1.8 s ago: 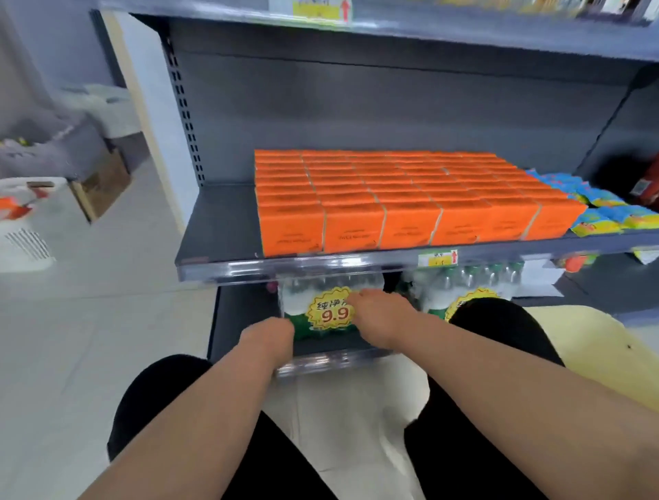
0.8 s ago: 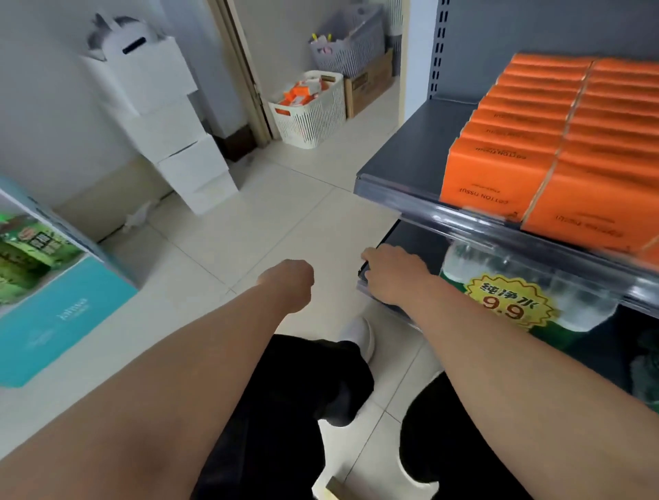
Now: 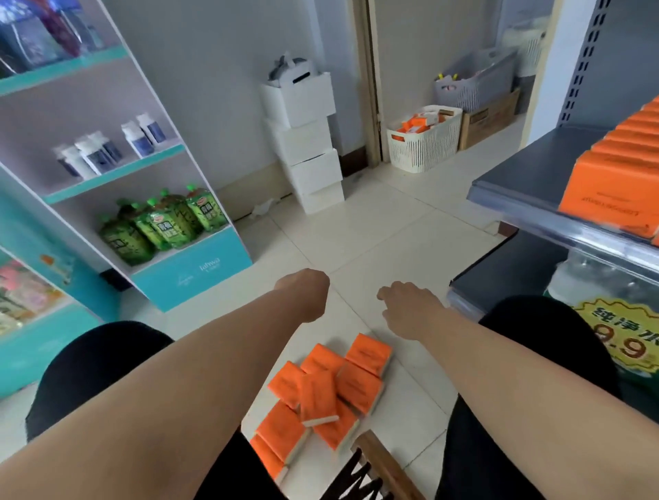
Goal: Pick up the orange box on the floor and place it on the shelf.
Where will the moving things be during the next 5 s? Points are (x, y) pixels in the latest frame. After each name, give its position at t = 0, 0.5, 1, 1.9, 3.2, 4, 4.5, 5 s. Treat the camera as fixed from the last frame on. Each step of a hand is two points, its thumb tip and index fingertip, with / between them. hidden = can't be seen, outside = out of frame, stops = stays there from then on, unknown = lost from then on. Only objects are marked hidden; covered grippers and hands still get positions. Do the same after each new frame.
orange tissue pack: (266, 459) (266, 459) (266, 459) (282, 460) (277, 452) (309, 337) (390, 228) (500, 136)
orange tissue pack: (282, 431) (282, 431) (282, 431) (290, 418) (284, 363) (344, 322) (433, 212) (544, 98)
left hand: (310, 295)/(318, 290) (285, 315)/(292, 310) (247, 371)/(253, 367) (262, 426)/(263, 411) (271, 406)/(280, 401) (298, 332)/(296, 323) (367, 226)/(371, 204) (485, 121)/(488, 103)
right hand: (390, 308)/(382, 293) (367, 321)/(365, 312) (326, 357)/(322, 353) (292, 395)/(296, 377) (284, 359)/(289, 341) (349, 322)/(343, 298) (444, 221)/(442, 182) (563, 88)/(561, 55)

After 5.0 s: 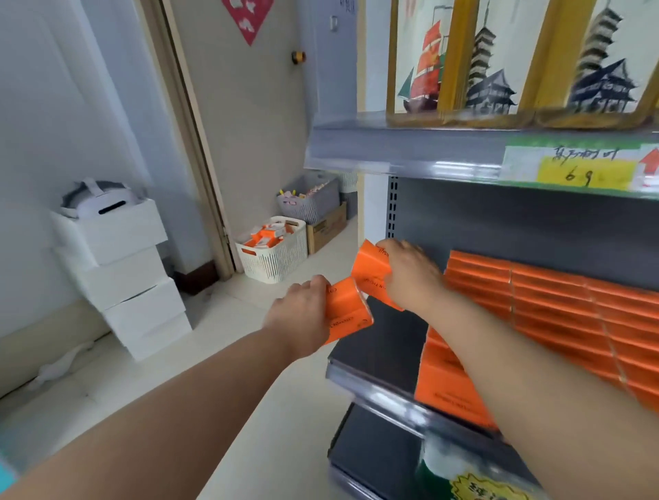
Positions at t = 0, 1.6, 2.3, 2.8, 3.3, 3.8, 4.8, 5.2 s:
orange tissue pack: (346, 308) (426, 276) (416, 261) stops
orange tissue pack: (375, 273) (426, 248) (419, 245) stops
left hand: (329, 312)/(329, 289) (400, 267)/(396, 237) (292, 353)/(305, 314) outside outside outside outside outside
right hand: (390, 276)/(380, 244) (466, 260)/(452, 248) (342, 326)/(330, 309) outside outside outside outside outside

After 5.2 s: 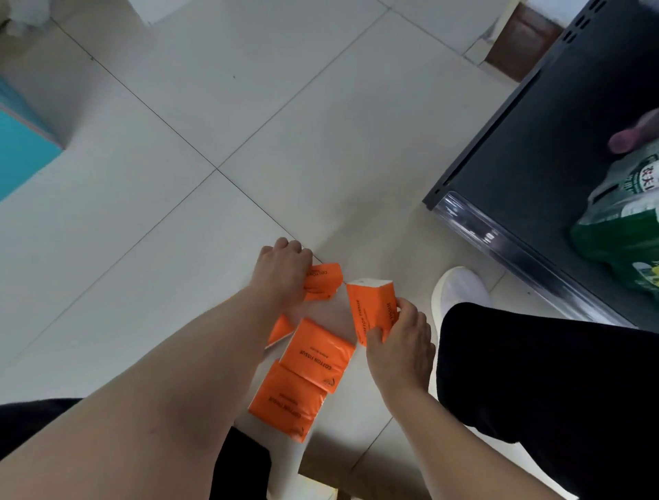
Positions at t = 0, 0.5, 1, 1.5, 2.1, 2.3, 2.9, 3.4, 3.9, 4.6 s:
orange tissue pack: (372, 309) (365, 310) hidden hidden outside outside outside outside stops
orange tissue pack: (320, 281) (288, 278) hidden hidden outside outside outside outside stops
left hand: (299, 277)/(305, 258) (278, 287)/(261, 274) unknown
right hand: (379, 326)/(396, 299) (389, 331)/(390, 281) unknown

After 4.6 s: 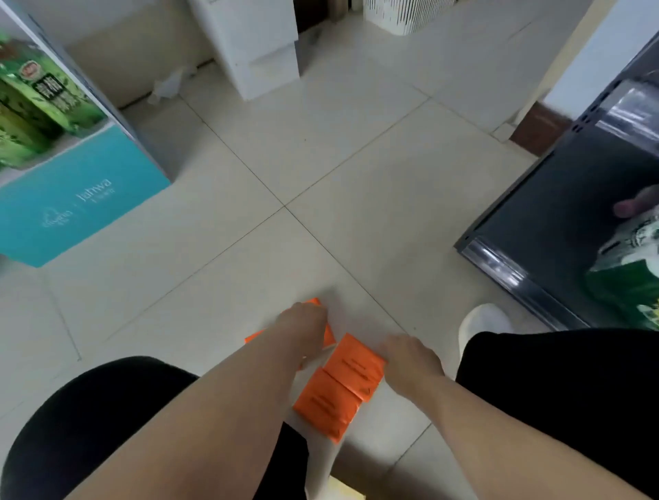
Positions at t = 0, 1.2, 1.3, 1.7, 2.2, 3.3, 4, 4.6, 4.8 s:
orange tissue pack: (355, 366) (379, 349) (377, 358) (386, 355) (395, 326) outside outside outside outside
orange tissue pack: (327, 404) (324, 411) (325, 417) (332, 420) (356, 342) outside outside outside outside
left hand: (314, 332)/(319, 316) (323, 381)/(330, 366) (313, 402)/(326, 381) (332, 383)/(335, 380) (338, 342)/(339, 326) outside outside outside outside
right hand: (397, 356)/(383, 347) (388, 363)/(399, 348) (388, 371)/(398, 355) (398, 369)/(406, 354) (406, 340)/(412, 320) outside outside outside outside

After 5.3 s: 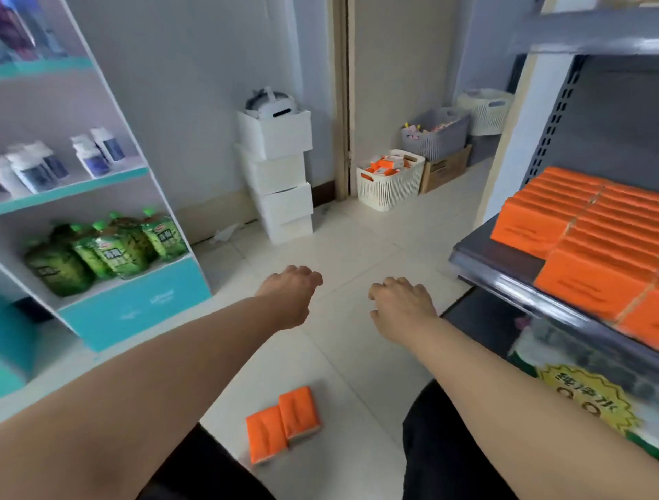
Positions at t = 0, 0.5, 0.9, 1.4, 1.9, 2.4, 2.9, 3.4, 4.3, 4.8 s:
orange tissue pack: (299, 411) (299, 411) (299, 411) (311, 423) (312, 422) (315, 410) (332, 368) (439, 257) (534, 218) (544, 220)
orange tissue pack: (267, 434) (267, 434) (267, 434) (272, 429) (271, 441) (283, 432) (297, 363) (371, 260) (517, 227) (533, 244)
left hand: (304, 302)/(320, 275) (265, 385)/(273, 370) (264, 403)/(270, 396) (261, 410)/(271, 402) (274, 416)/(285, 413) (272, 423)/(275, 408) (306, 370)/(287, 352) (351, 259)/(361, 237) (492, 220)/(515, 203) (504, 239)/(522, 211)
right hand: (375, 302)/(372, 290) (338, 405)/(334, 388) (306, 414)/(300, 398) (308, 422)/(329, 408) (314, 432)/(323, 417) (321, 412)/(325, 395) (336, 378)/(339, 354) (452, 262)/(453, 231) (544, 222)/(545, 194) (586, 231)/(571, 221)

